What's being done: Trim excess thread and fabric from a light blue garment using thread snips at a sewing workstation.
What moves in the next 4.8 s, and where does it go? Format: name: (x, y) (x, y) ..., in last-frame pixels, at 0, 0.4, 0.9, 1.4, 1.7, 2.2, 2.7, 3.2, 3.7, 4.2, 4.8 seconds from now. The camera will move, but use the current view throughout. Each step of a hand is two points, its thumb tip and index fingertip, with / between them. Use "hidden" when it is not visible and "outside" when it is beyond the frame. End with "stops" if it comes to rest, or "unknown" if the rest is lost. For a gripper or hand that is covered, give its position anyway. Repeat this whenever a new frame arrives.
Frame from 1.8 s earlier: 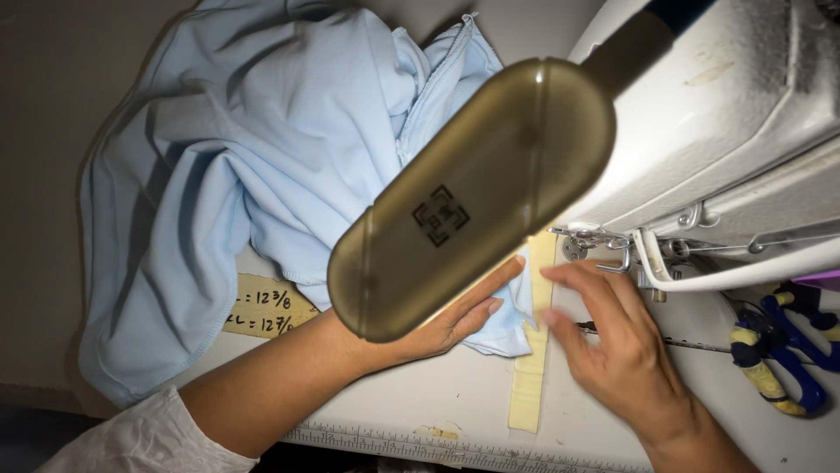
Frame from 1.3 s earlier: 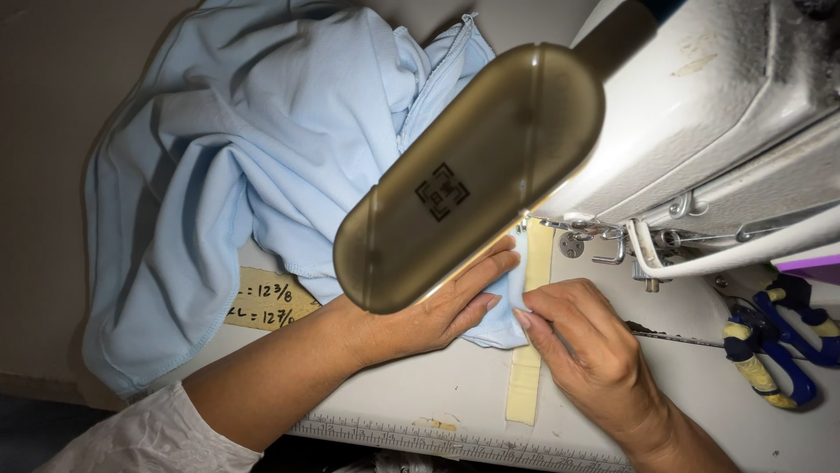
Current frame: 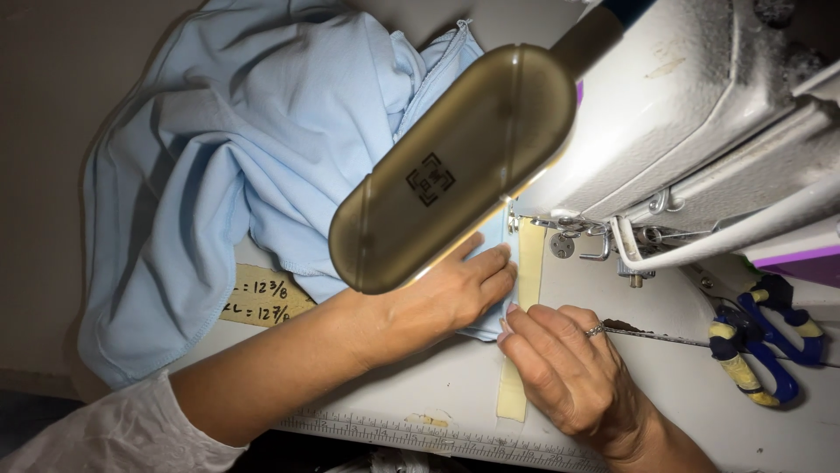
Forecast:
left hand: (479, 281)/(500, 274) (490, 283)/(508, 267) (498, 287)/(508, 271) (496, 294)/(509, 269) (504, 293)/(513, 273) (500, 283)/(495, 279) (503, 303)/(523, 282) (494, 295)/(509, 271) (497, 284)/(504, 285) (500, 288)/(511, 285) (501, 298)/(510, 293)
right hand: (516, 352)/(508, 336) (521, 329)/(522, 321) (503, 323)/(506, 309) (501, 329)/(500, 309) (503, 330)/(503, 312) (503, 333)/(501, 310) (502, 335)/(496, 311) (516, 309)/(527, 294) (517, 321)/(523, 319) (517, 327)/(526, 321) (538, 302)/(533, 293)

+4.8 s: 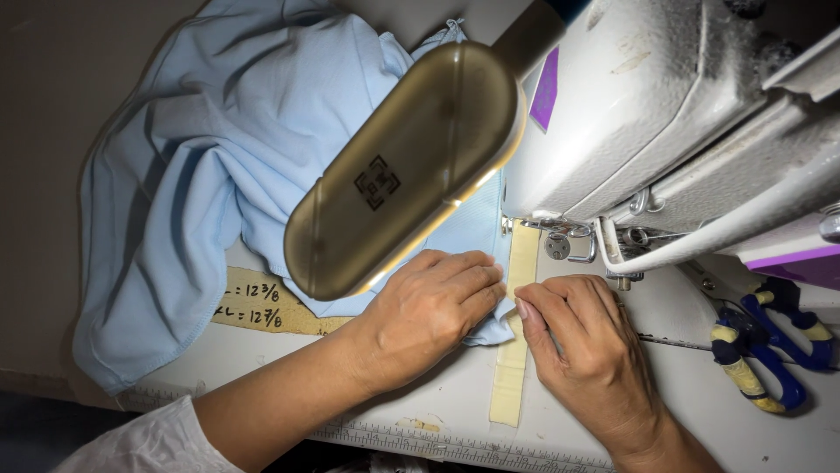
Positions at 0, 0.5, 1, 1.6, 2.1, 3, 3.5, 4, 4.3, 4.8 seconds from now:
light blue garment: (260, 162) (262, 162) (265, 160) (271, 152) (272, 146) (281, 153) (284, 157) (279, 158) (276, 157) (271, 161)
left hand: (490, 297)/(499, 291) (495, 309)/(505, 292) (497, 286)/(496, 277) (474, 246)/(476, 236) (503, 285)/(492, 269) (482, 283)/(446, 284) (484, 286)/(443, 283) (489, 289)/(486, 256) (497, 282)/(491, 262) (499, 276)/(498, 272)
right hand: (526, 301)/(521, 291) (523, 303)/(509, 266) (524, 296)/(516, 263) (530, 292)/(522, 266) (526, 290)/(520, 263) (508, 288)/(507, 256) (524, 283)/(520, 270) (512, 287)/(510, 271) (523, 279)/(522, 272) (524, 279)/(525, 272)

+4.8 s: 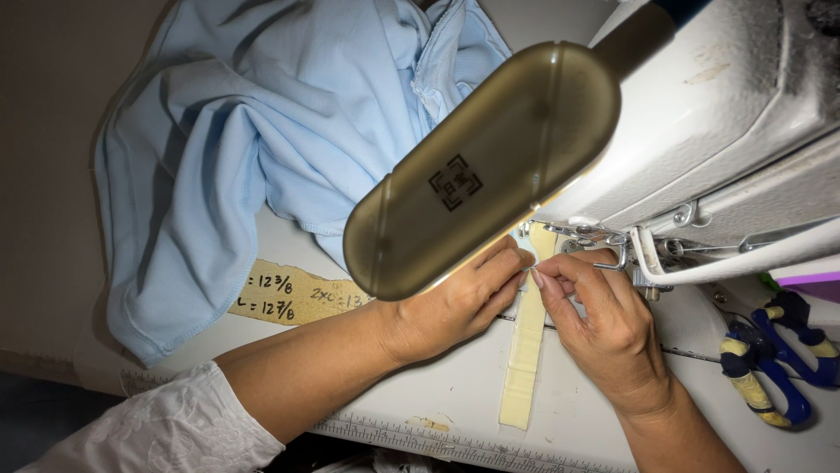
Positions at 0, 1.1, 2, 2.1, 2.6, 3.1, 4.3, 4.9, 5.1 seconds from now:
light blue garment: (291, 134) (297, 132) (306, 133) (304, 133) (304, 127) (305, 120) (307, 112) (307, 106) (306, 103)
left hand: (525, 268)/(523, 263) (497, 273)/(491, 279) (470, 274)/(504, 263) (462, 254)/(484, 238) (469, 240)/(501, 239) (424, 211)/(445, 211) (441, 248)/(456, 245) (504, 210)/(518, 205) (510, 214)/(523, 208)
right hand: (546, 272)/(547, 265) (535, 276)/(529, 277) (552, 297)/(531, 273) (555, 295)/(531, 273) (551, 298)/(534, 277) (563, 279)/(545, 251) (629, 271)/(607, 260) (587, 259)/(602, 257) (573, 258)/(600, 265)

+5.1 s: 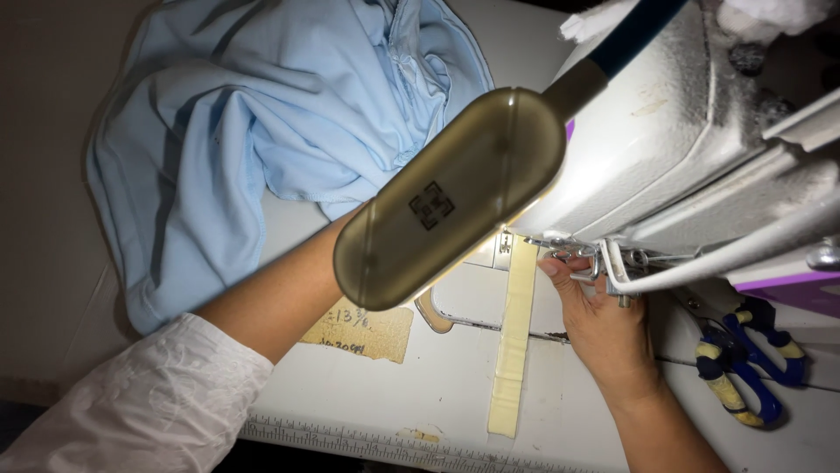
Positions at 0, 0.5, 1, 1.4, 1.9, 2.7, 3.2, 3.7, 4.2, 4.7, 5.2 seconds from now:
light blue garment: (282, 125) (279, 163) (243, 228) (241, 224) (271, 225) (227, 325) (253, 297) (264, 288) (266, 297) (271, 301) (278, 308)
scissors with blue and yellow wrapped handles: (731, 339) (731, 339) (718, 284) (718, 291) outside outside (481, 472) (486, 461) (492, 469) (495, 458) outside
left hand: (483, 222)/(495, 216) (442, 280)/(456, 264) (381, 415)/(380, 380) (386, 416)/(389, 343) (435, 325)/(446, 262) (430, 464)/(439, 445) outside/(453, 461) (444, 468)/(462, 455) outside/(461, 472) outside outside
right hand: (543, 261)/(569, 266) (557, 260)/(563, 238) (741, 305)/(743, 279) (730, 327)/(738, 267) outside/(554, 447) outside outside/(460, 438) outside/(460, 422) outside/(448, 437) (472, 468)/(464, 421) outside/(457, 432)

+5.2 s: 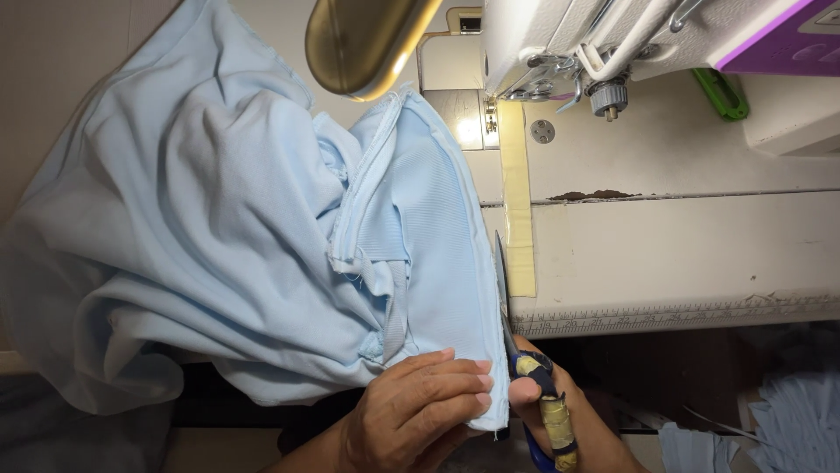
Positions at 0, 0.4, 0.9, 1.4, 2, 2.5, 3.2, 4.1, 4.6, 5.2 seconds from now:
light blue garment: (265, 236) (260, 241) (239, 248) (250, 258) (264, 279) (261, 283) (261, 298) (243, 305) (159, 340) (109, 334)
scissors with blue and yellow wrapped handles: (521, 361) (527, 349) (544, 374) (514, 397) (511, 382) (515, 376) (520, 375) (543, 371) (535, 370) (444, 309)
left hand: (471, 426)/(484, 402) (478, 433)/(482, 400) (466, 357)/(462, 273) (469, 354)/(462, 305) (485, 392)/(484, 337) (476, 425)/(483, 368) (473, 456)/(479, 398) outside/(464, 415) (353, 250)/(356, 225) (294, 291)/(302, 272)
right hand: (531, 389)/(477, 354) (520, 377)/(500, 342) (540, 416)/(509, 374) (521, 439)/(480, 385) (488, 399)/(489, 373) (495, 396)/(479, 350) (520, 406)/(481, 347) (530, 406)/(508, 361) (502, 424)/(525, 336) (449, 375)/(423, 286)

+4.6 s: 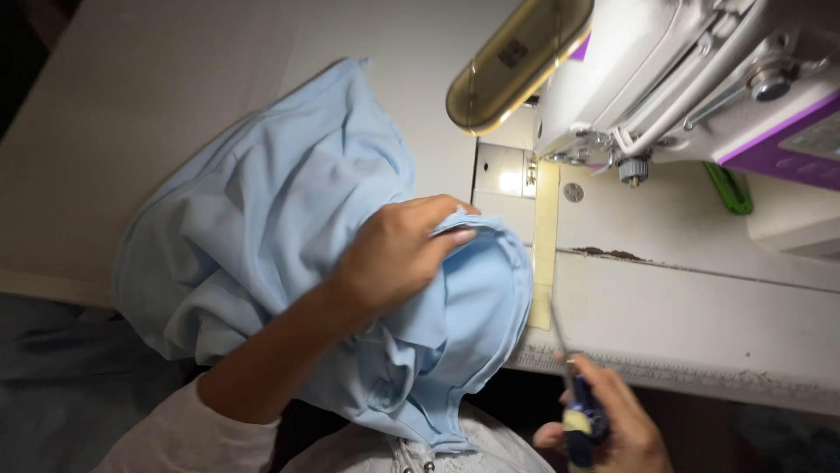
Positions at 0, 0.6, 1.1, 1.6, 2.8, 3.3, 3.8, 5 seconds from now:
light blue garment: (322, 263) (295, 247) (294, 248) (297, 243) (298, 245) (300, 241) (300, 239) (282, 250)
scissors with blue and yellow wrapped handles: (574, 388) (520, 304) (517, 301) (553, 321) (522, 315) (538, 320) (555, 332) (504, 307)
left hand: (468, 239)/(473, 222) (425, 254)/(431, 243) (424, 253)/(432, 246) (421, 243)/(428, 237) (424, 248)/(432, 242) (421, 246)/(426, 241) (413, 229)/(415, 228) (385, 193)/(380, 207)
right hand: (535, 431)/(570, 357) (510, 361)/(510, 280) (500, 348)/(507, 294) (533, 390)/(545, 302) (502, 360)/(523, 301) (505, 369)/(533, 300) (521, 378)/(550, 303) (471, 354)/(498, 306)

